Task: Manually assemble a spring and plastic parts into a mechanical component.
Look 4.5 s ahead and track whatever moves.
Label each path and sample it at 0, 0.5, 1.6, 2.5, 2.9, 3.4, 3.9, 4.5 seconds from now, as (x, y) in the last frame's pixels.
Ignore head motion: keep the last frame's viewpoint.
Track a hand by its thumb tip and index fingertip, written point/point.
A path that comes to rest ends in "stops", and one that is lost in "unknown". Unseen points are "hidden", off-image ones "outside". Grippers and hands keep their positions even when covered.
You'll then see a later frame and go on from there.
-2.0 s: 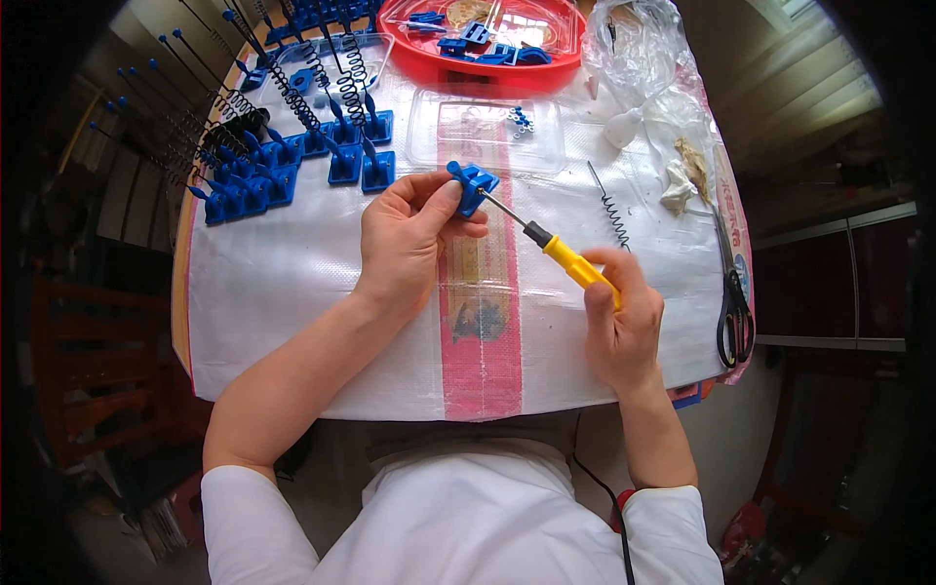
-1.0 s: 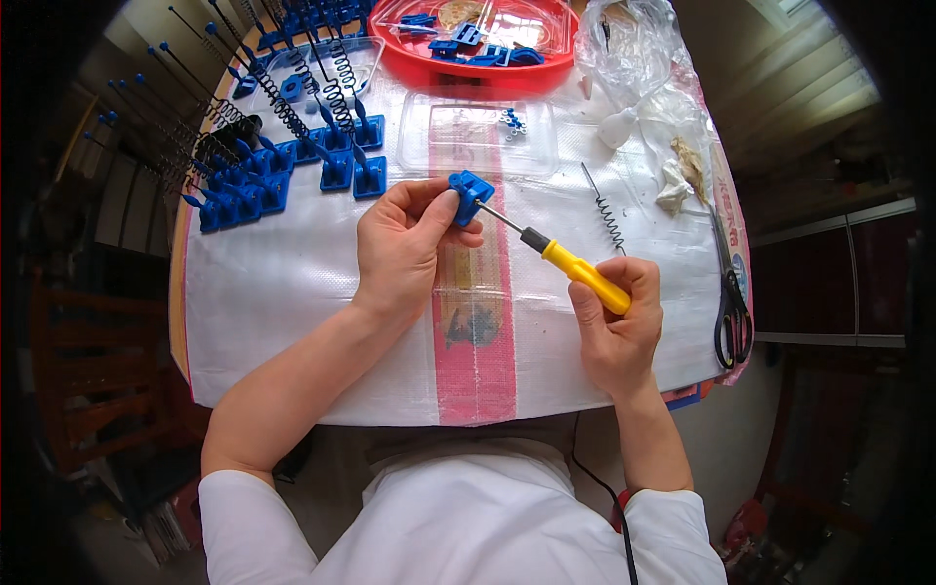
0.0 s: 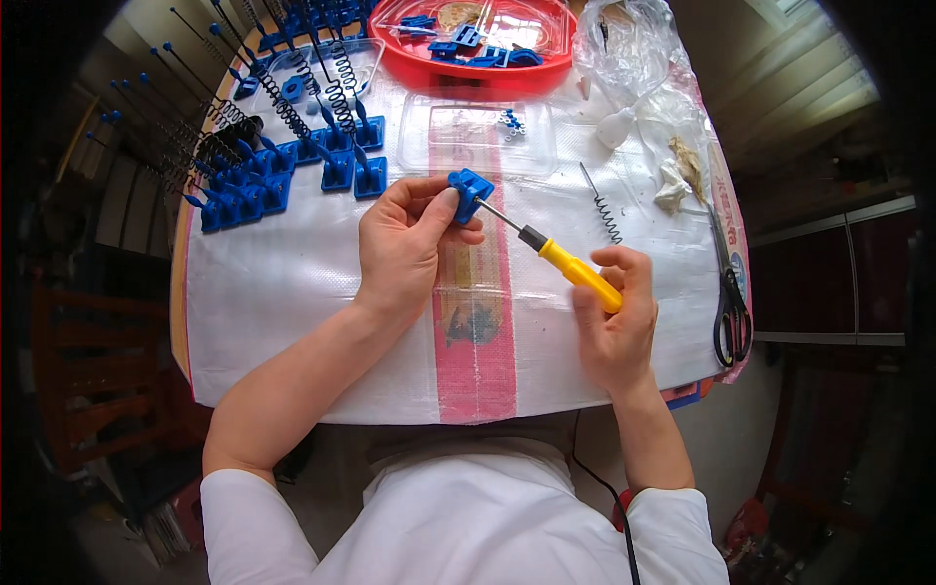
blue plastic base with lever: (469, 195) (471, 194) (472, 188) (484, 222) (485, 227) (490, 229) (484, 222) (482, 243)
yellow-handled screwdriver: (551, 252) (549, 252) (553, 250) (566, 266) (567, 267) (569, 275) (640, 202) (643, 207)
left hand: (451, 191)/(456, 184) (451, 194)/(452, 185) (453, 195)/(457, 172) (479, 229)/(500, 209) (482, 235)/(506, 216) (484, 238)/(506, 219) (487, 238)/(502, 222) (483, 249)/(479, 226)
right hand: (575, 276)/(593, 276) (563, 290)/(589, 272) (581, 276)/(590, 274) (567, 284)/(574, 281) (564, 282)/(579, 260) (565, 289)/(574, 275) (647, 217)/(657, 203) (612, 243)/(634, 244)

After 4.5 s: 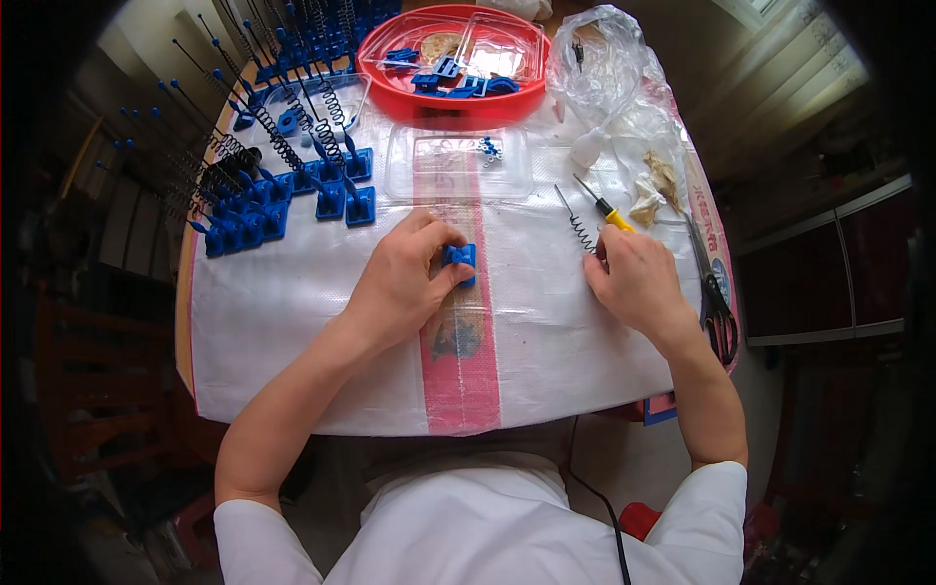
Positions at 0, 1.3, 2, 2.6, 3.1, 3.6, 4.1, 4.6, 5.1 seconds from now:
black coil spring with straight ends: hidden hidden (608, 59) (574, 114) (477, 193) (453, 226) (428, 226) (386, 205) (388, 197)
left hand: (464, 270)/(460, 248) (450, 248)/(455, 225) (447, 253)/(457, 229) (456, 246)/(475, 217) (450, 221)/(465, 186) (445, 218)/(465, 201) (432, 222)/(459, 197) (427, 208)/(445, 196) (427, 203)/(443, 192)
right hand: (588, 258)/(610, 257) (575, 75)/(581, 73) (631, 72)/(630, 83) (602, 141)/(592, 146) (496, 242)/(489, 240) (482, 276)/(486, 284) (512, 209)/(512, 197) (587, 151)/(605, 158) (583, 155)/(599, 148)

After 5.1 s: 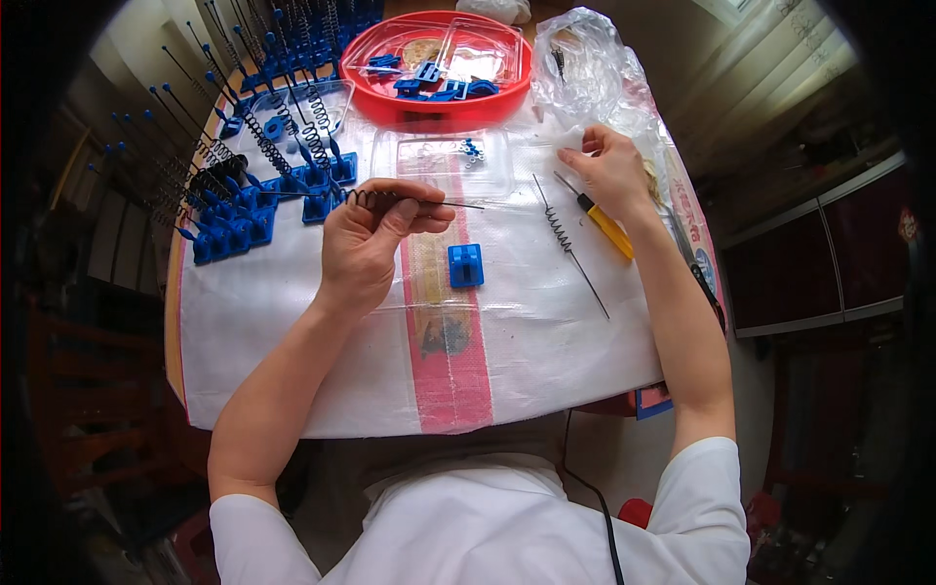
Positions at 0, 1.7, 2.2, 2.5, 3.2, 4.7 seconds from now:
black coil spring with straight ends: (374, 197) (338, 185) stops
translucent white glue bottle: (573, 143) (585, 212) (584, 215) (586, 215) (588, 214) (612, 153)
left hand: (413, 203)/(428, 192) (351, 181)/(374, 180) stops
right hand: (565, 154)/(580, 147) (591, 217)/(581, 218) (590, 223)/(584, 225) (593, 223)/(587, 225) (595, 222)/(589, 226) (621, 162)/(606, 158)

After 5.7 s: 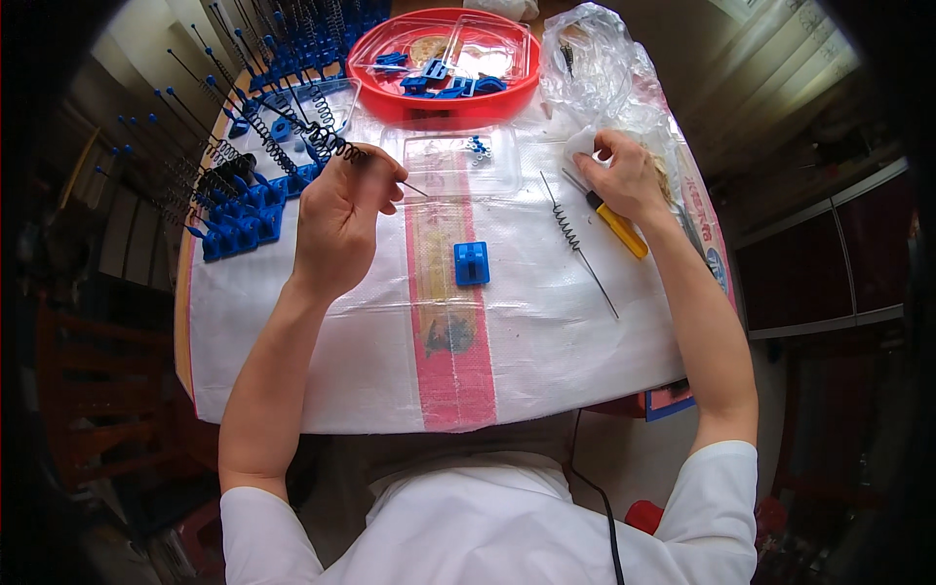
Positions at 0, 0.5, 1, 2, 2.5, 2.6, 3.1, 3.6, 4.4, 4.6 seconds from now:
black coil spring with straight ends: (336, 145) (345, 143) (339, 142) (321, 124) (385, 57) (390, 56) (405, 51) (415, 50) stops
left hand: (382, 166)/(394, 170) (379, 167)/(390, 178) (373, 165)/(387, 175) (347, 137)/(368, 150) (413, 76)/(431, 82) (418, 74)/(436, 80) (434, 82)/(453, 93) (444, 89)/(457, 100) unknown
right hand: (583, 157)/(589, 146) (577, 138)/(576, 133) (480, 152)/(479, 145) (472, 164)/(465, 157) (480, 161)/(471, 154) (485, 159)/(473, 153) (487, 159)/(465, 157) (482, 161)/(460, 162) unknown

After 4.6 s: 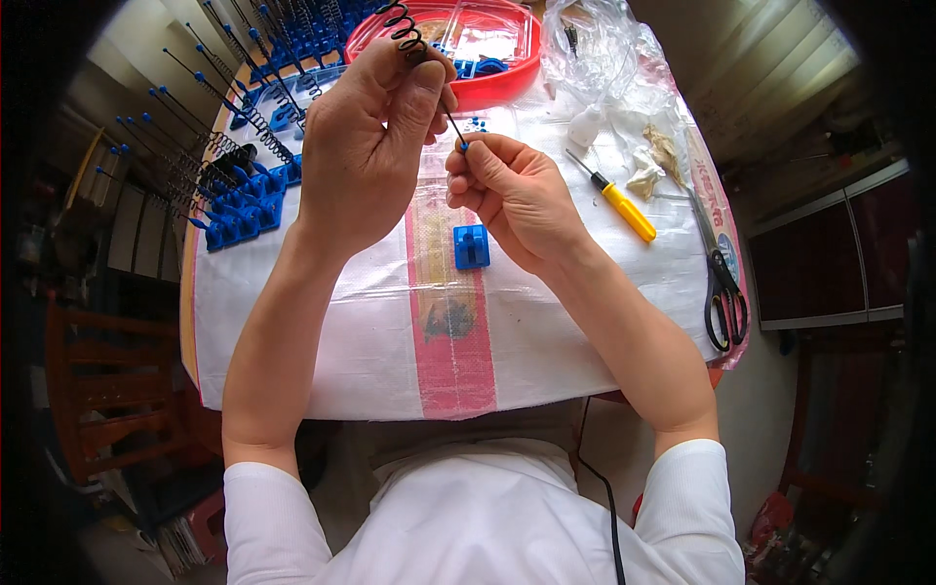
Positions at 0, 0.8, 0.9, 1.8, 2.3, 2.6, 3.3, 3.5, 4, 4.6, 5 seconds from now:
black coil spring with straight ends: (405, 34) (407, 34) (407, 33) (414, 37) (413, 35) (412, 34) (411, 33) (410, 33) (416, 36) (428, 40) (427, 39)
left hand: (435, 73)/(446, 83) (438, 74)/(449, 82) (438, 73)/(449, 81) (445, 80)/(457, 87) (443, 79)/(455, 84) (442, 78)/(455, 83) (440, 74)/(453, 83) (441, 75)/(453, 83) (450, 81)/(458, 85) (458, 93)/(466, 92) (455, 94)/(465, 89)

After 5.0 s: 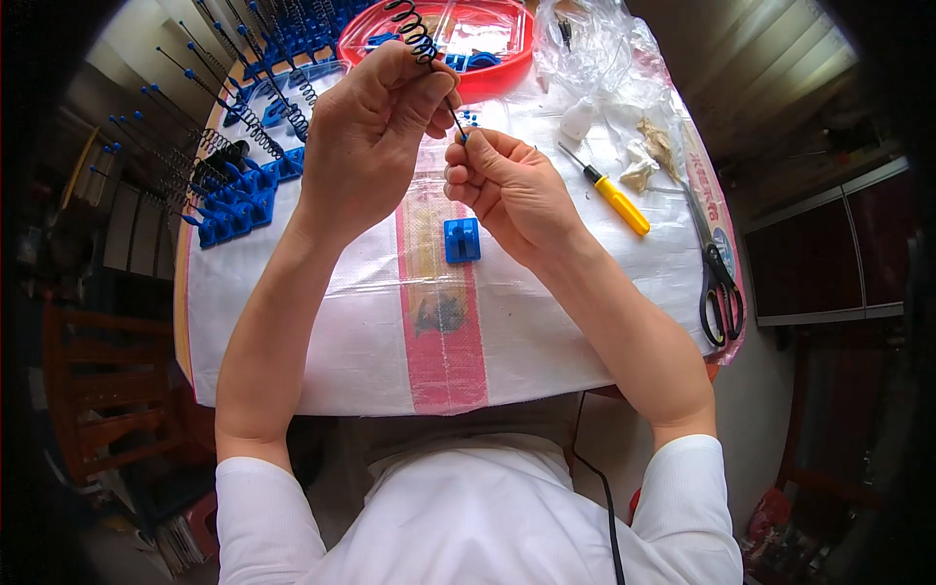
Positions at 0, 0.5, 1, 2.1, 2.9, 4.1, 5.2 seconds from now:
black coil spring with straight ends: (414, 32) (374, 20) (362, 94) (421, 121) (428, 124) (435, 126) (437, 128)
tiny blue plastic cap: (464, 139) (459, 113) (419, 177) (443, 197) stops
crumpled white tissue: (636, 173) (636, 173) (631, 173) (456, 192) (479, 187) (469, 192) (513, 162)
left hand: (442, 86)/(453, 81) (396, 46)/(427, 48) (391, 128)/(400, 133) (440, 162)/(436, 163) (443, 166)/(439, 165) (448, 168)/(441, 167) (451, 168)/(441, 169)
right hand: (478, 130)/(456, 138) (488, 113)/(459, 122) (629, 146)/(650, 145) (484, 192)/(477, 184) (490, 189)/(489, 173) (491, 179)/(479, 174) (543, 164)/(536, 156)

